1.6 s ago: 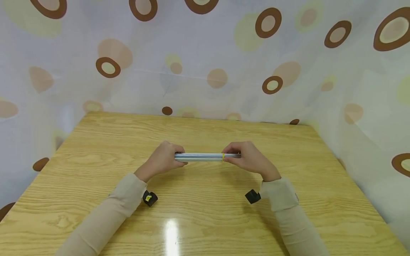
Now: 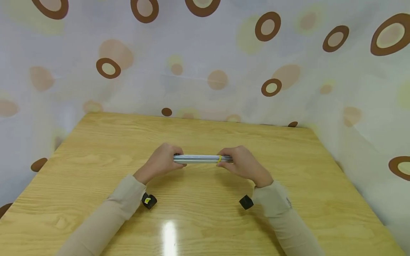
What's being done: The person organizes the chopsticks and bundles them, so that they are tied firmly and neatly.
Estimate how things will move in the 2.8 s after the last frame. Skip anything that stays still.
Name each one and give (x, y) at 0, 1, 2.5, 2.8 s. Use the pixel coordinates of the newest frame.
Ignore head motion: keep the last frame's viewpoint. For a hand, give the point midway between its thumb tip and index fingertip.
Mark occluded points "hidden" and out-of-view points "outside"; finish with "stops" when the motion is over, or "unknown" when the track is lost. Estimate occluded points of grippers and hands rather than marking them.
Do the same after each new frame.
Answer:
bundle of pale blue and white chopsticks: (200, 159) (203, 159) (211, 162) (207, 158)
left hand: (191, 162) (193, 163) (199, 163) (196, 161)

